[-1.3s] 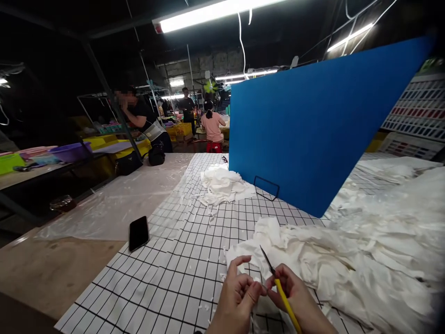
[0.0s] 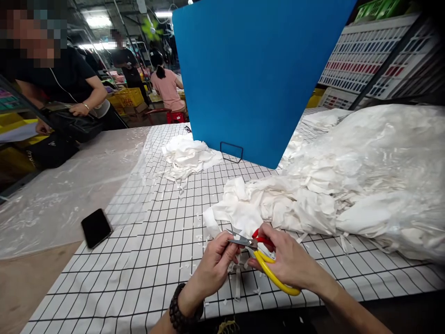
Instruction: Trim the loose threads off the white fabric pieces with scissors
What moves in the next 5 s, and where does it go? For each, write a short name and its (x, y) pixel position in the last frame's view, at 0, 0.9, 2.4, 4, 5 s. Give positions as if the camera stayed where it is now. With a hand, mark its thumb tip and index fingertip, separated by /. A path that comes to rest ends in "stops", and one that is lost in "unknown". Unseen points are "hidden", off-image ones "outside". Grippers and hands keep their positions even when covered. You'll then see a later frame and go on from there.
yellow and red handled scissors: (258, 250) (260, 257) (288, 243) (236, 211) (264, 245)
white fabric piece with straps: (233, 220) (235, 222) (239, 195) (186, 221) (229, 218)
left hand: (237, 244)/(242, 252) (238, 250)/(244, 259) (234, 180)/(233, 171) (162, 147)/(162, 179) (208, 260)/(205, 265)
right hand: (255, 260)/(264, 248) (260, 264)/(270, 255) (277, 246)/(288, 247) (225, 223)/(231, 213) (268, 245)/(266, 237)

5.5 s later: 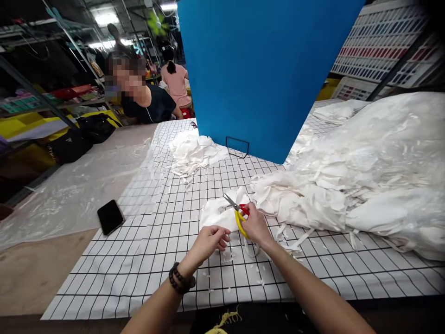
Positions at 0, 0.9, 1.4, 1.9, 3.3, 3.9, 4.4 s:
yellow and red handled scissors: (238, 213) (227, 227) (238, 226) (246, 228) (253, 248) (250, 249) (254, 237)
white fabric piece with straps: (222, 214) (219, 215) (221, 220) (225, 216) (230, 217) (230, 218) (215, 229)
left hand: (228, 228)/(231, 234) (218, 232)/(224, 237) (229, 244)/(235, 249) (223, 231)/(230, 237) (232, 238)/(237, 247) (231, 240)/(236, 248) (189, 235)/(184, 232)
right hand: (241, 217)/(243, 210) (227, 231)/(231, 223) (235, 236)/(240, 225) (240, 241)/(249, 229) (247, 253)/(260, 246) (246, 254)/(261, 247) (246, 245)/(257, 236)

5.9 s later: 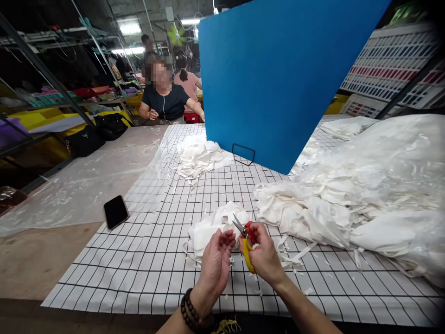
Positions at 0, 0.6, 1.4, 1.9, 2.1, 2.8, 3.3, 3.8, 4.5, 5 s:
yellow and red handled scissors: (245, 238) (238, 221) (246, 232) (261, 247) (257, 250) (255, 255) (255, 256) (277, 244) (292, 252) (294, 234)
white fabric piece with straps: (214, 229) (215, 230) (215, 228) (215, 230) (216, 230) (214, 231) (215, 233) (222, 233) (201, 154) (201, 154)
left hand: (221, 229)/(226, 232) (232, 229)/(227, 229) (232, 237)/(234, 245) (232, 236)/(237, 240) (235, 240)/(240, 247) (236, 244)/(240, 253) (235, 246)/(239, 255) (231, 247)/(223, 229) (243, 189)/(240, 182) (242, 211)/(239, 215)
right hand: (241, 241)/(246, 231) (237, 229)/(243, 222) (232, 239)/(242, 228) (259, 260)/(264, 244) (252, 262)/(261, 246) (253, 261)/(263, 253) (251, 261)/(263, 253) (265, 250)/(279, 251) (280, 255)/(296, 258) (281, 233)/(290, 234)

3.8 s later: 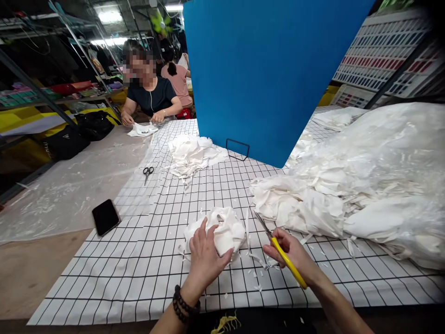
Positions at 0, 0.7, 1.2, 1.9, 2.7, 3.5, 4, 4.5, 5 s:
yellow and red handled scissors: (275, 241) (290, 247) (291, 229) (238, 221) (272, 229) (273, 248) (271, 249) (270, 250) (267, 252)
white fabric piece with straps: (219, 232) (194, 152) stops
white fabric piece with straps: hidden (268, 197) (260, 198) (248, 203) (252, 205) (256, 207) stops
left hand: (229, 246)/(219, 229) (239, 186)/(235, 179) (239, 209)/(235, 213) (230, 234)/(234, 241) (246, 225)/(251, 230) (250, 237)/(255, 242) (250, 240)/(255, 246) stops
right hand: (263, 248)/(277, 248) (278, 250)/(294, 253) (278, 229)/(287, 230) (240, 222)/(241, 218) (261, 236)/(268, 227) (270, 253)/(278, 242) (268, 254)/(277, 246) (266, 253)/(277, 247) (265, 254)/(278, 252)

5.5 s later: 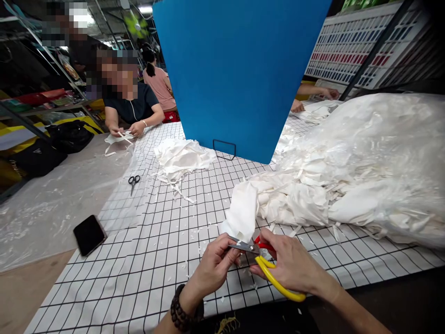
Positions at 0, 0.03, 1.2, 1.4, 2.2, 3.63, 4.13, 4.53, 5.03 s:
yellow and red handled scissors: (259, 254) (259, 254) (257, 204) (221, 198) (271, 245) (243, 234) (247, 237) (251, 241) (255, 245)
white fabric piece with straps: (241, 211) (241, 211) (224, 216) (213, 226) (218, 242) (203, 242) (202, 241) stops
left hand: (239, 248)/(242, 258) (239, 248)/(242, 258) (183, 241)/(187, 247) (184, 249)/(186, 257) (184, 250)/(180, 248) (226, 239)/(232, 241) unknown
right hand: (253, 267)/(261, 250) (253, 267)/(261, 250) (257, 208)/(258, 202) (221, 203)/(223, 198) (263, 251)/(269, 242) (233, 241)/(240, 230) unknown

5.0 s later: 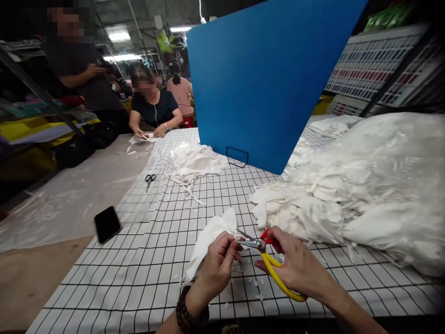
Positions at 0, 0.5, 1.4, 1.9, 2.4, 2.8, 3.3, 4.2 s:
yellow and red handled scissors: (265, 251) (261, 254) (261, 259) (260, 262) (271, 227) (277, 209) (298, 206) (247, 218)
white fabric piece with straps: (212, 238) (214, 239) (215, 238) (216, 238) (219, 227) (197, 153) (195, 161) (195, 161)
white fabric piece with straps: hidden hidden hidden hidden (268, 205) (268, 205) (277, 207) (233, 233)
left hand: (238, 242)/(244, 248) (241, 248)/(246, 255) (241, 251)/(245, 262) (240, 252)/(247, 261) (209, 237)/(210, 228) (207, 167)/(202, 160) (276, 203)/(282, 200) (231, 218)/(232, 214)
right hand: (263, 262)/(268, 245) (257, 263)/(266, 248) (258, 265)/(270, 256) (257, 268)/(272, 261) unknown

